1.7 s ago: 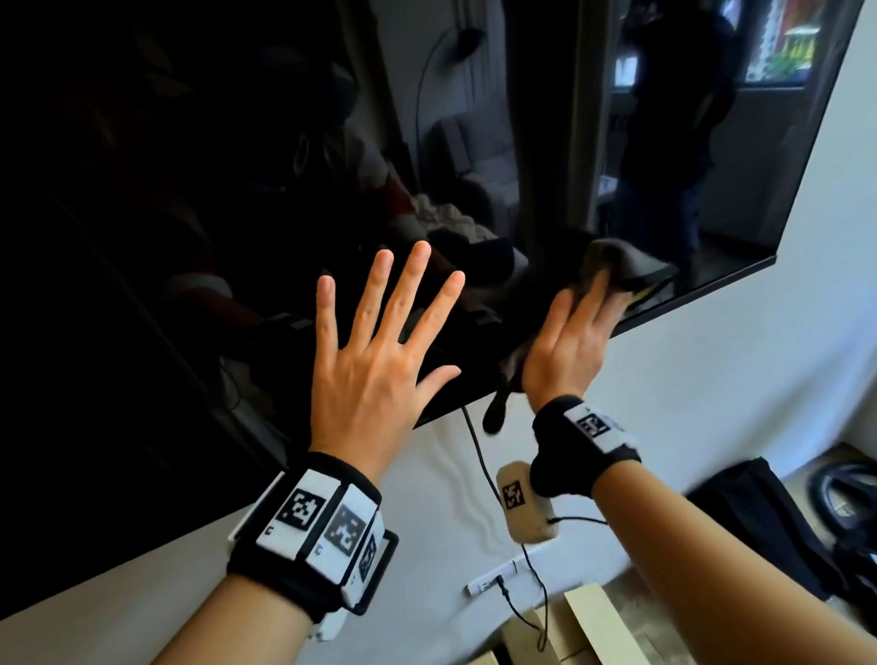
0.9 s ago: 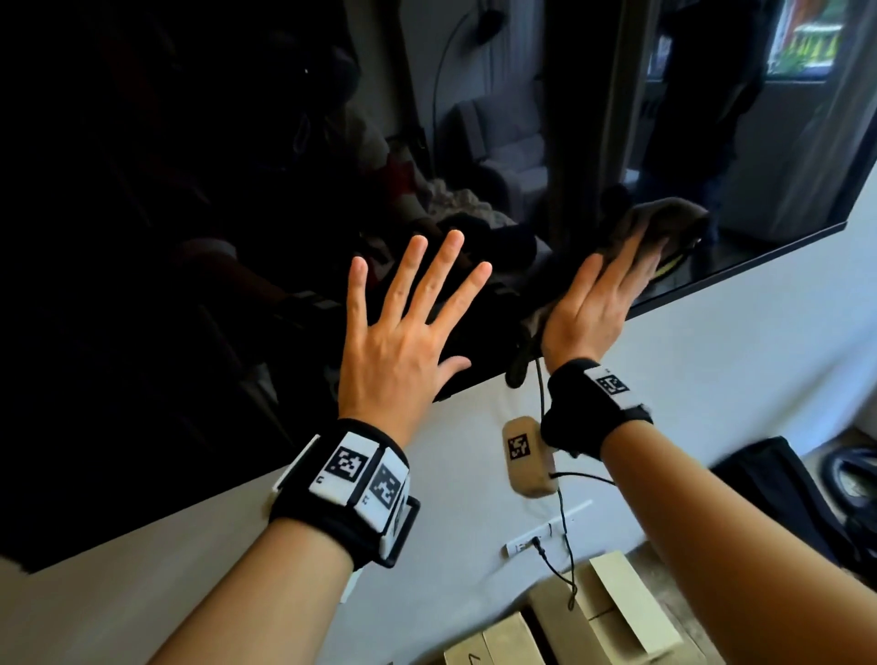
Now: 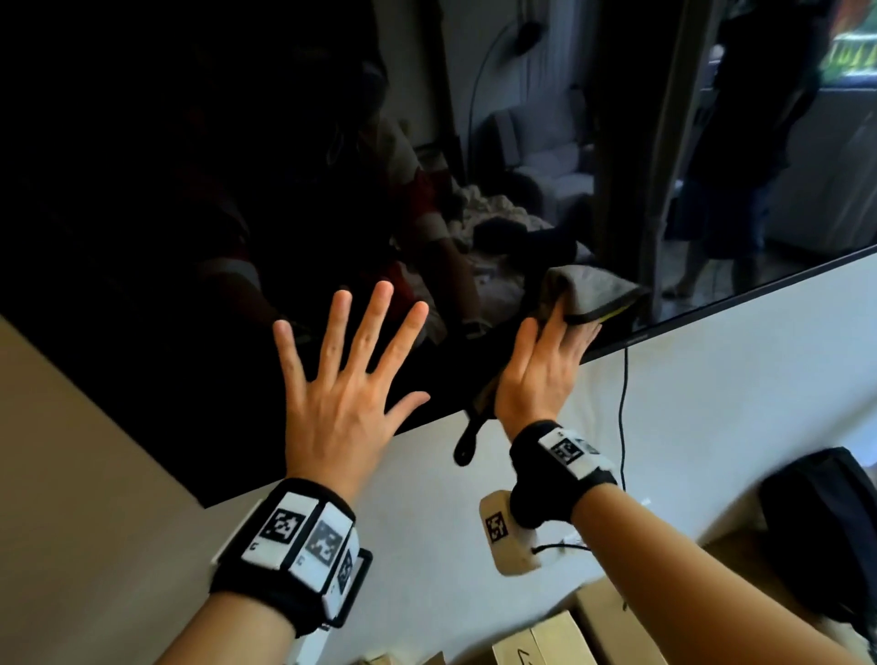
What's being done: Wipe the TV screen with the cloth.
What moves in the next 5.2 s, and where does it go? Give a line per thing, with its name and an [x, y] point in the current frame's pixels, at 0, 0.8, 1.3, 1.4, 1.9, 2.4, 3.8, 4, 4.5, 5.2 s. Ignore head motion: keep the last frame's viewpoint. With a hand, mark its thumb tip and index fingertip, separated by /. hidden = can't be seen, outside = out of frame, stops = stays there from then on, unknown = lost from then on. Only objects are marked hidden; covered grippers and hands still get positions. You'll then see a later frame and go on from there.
gray cloth with black and yellow trim: [575, 304] [447, 348] [457, 307] [446, 311] [321, 383] [199, 413] outside outside outside hidden
left hand: [420, 392]/[411, 307] [340, 425]/[310, 340] [321, 433]/[296, 350] [318, 435]/[294, 352] [194, 456]/[92, 423] [199, 487]/[193, 450] [73, 384]/[1, 328] [65, 379]/outside outside outside
right hand: [534, 318]/[570, 284] [404, 377]/[423, 337] [410, 343]/[438, 303] [396, 349]/[426, 307] [301, 420]/[300, 383] [251, 442]/[181, 435] [17, 224]/outside outside outside outside

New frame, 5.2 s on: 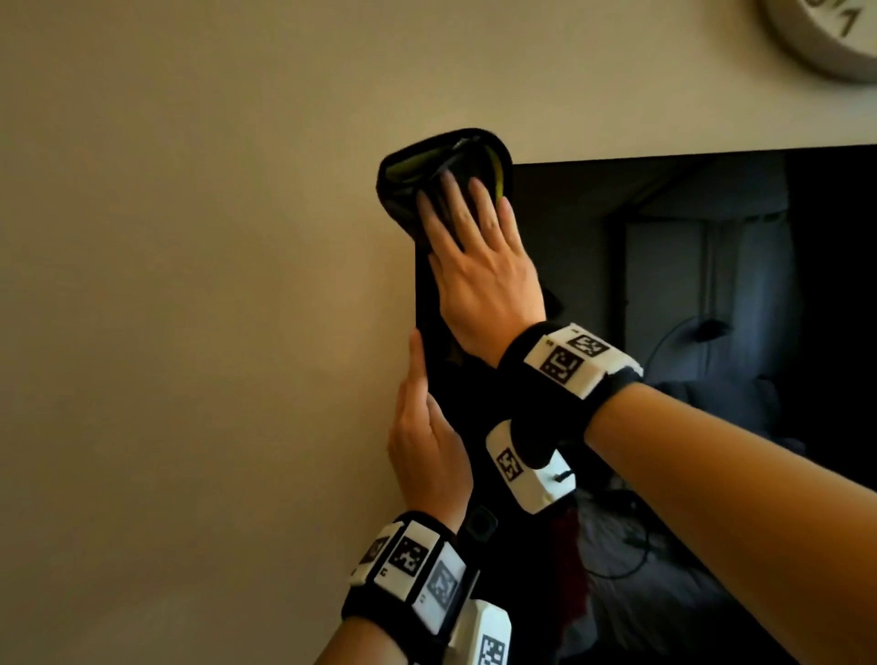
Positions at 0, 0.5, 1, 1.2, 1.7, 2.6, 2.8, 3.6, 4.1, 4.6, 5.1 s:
gray cloth with black and yellow trim: [447, 181] [482, 144] [577, 141] [596, 161] [711, 157] [861, 149] outside outside outside outside outside
left hand: [427, 387]/[413, 335] [435, 314]/[415, 263] [526, 336]/[493, 281] [523, 333]/[488, 281] [572, 326]/[536, 266] [807, 317]/[748, 252] outside/[853, 231] outside outside outside outside
right hand: [438, 261]/[432, 202] [471, 210]/[474, 149] [563, 211]/[554, 157] [592, 204]/[591, 147] [718, 185]/[722, 124] outside/[867, 140] outside outside outside outside outside

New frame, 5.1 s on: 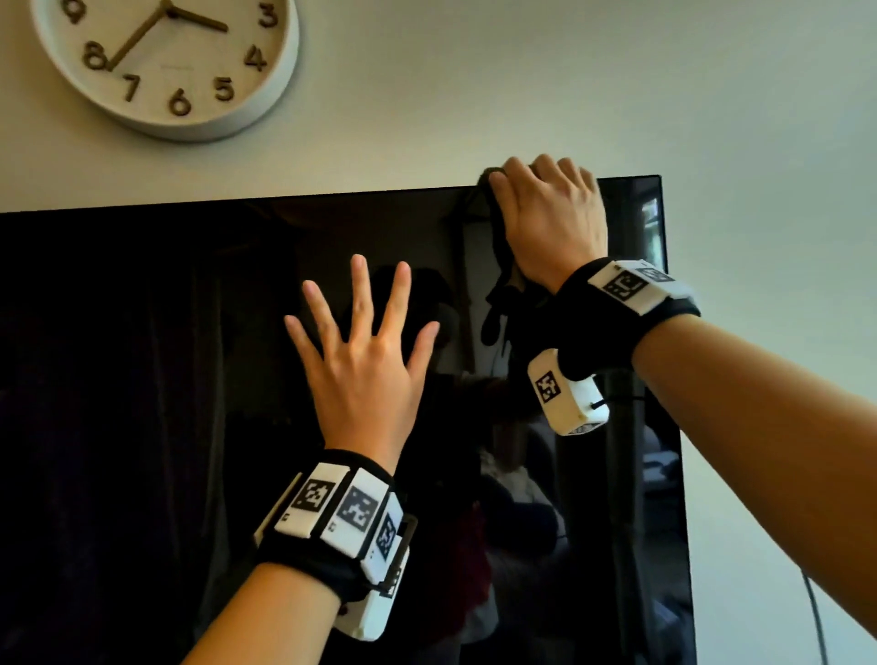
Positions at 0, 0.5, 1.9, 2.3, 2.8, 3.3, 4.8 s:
gray cloth with black and yellow trim: [496, 219] [606, 198] [653, 389] [675, 557] [678, 641] outside outside
left hand: [429, 330]/[397, 276] [532, 330]/[509, 267] [612, 436]/[606, 381] [598, 437]/[599, 387] [608, 566]/[609, 508] [604, 565]/[606, 509] outside
right hand: [501, 173]/[511, 183] [640, 151]/[631, 173] [683, 347]/[667, 374] [697, 514]/[673, 526] [707, 606]/[679, 591] [716, 662]/[685, 657] outside

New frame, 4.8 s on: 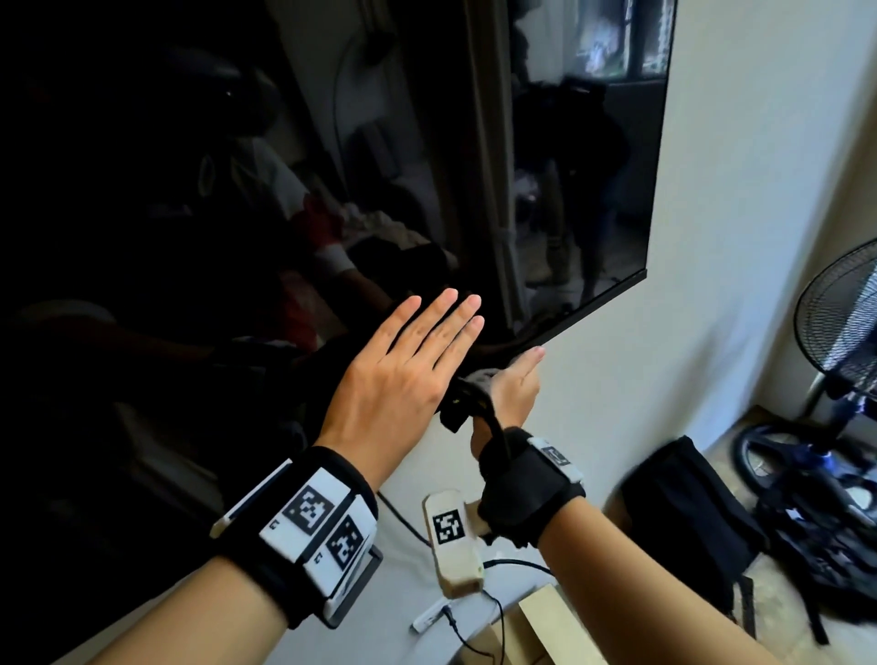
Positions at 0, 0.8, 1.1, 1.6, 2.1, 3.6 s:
gray cloth with black and yellow trim: [473, 391] [382, 451] [392, 444] [367, 458] [244, 537] outside
left hand: [431, 360]/[475, 304] [176, 508]/[288, 434] [187, 506]/[278, 448] [183, 538]/[169, 461] [85, 569]/[69, 502] outside
right hand: [541, 339]/[510, 339] [449, 407]/[438, 403] [455, 403]/[447, 402] [424, 429]/[423, 415] [317, 493]/[328, 465] outside

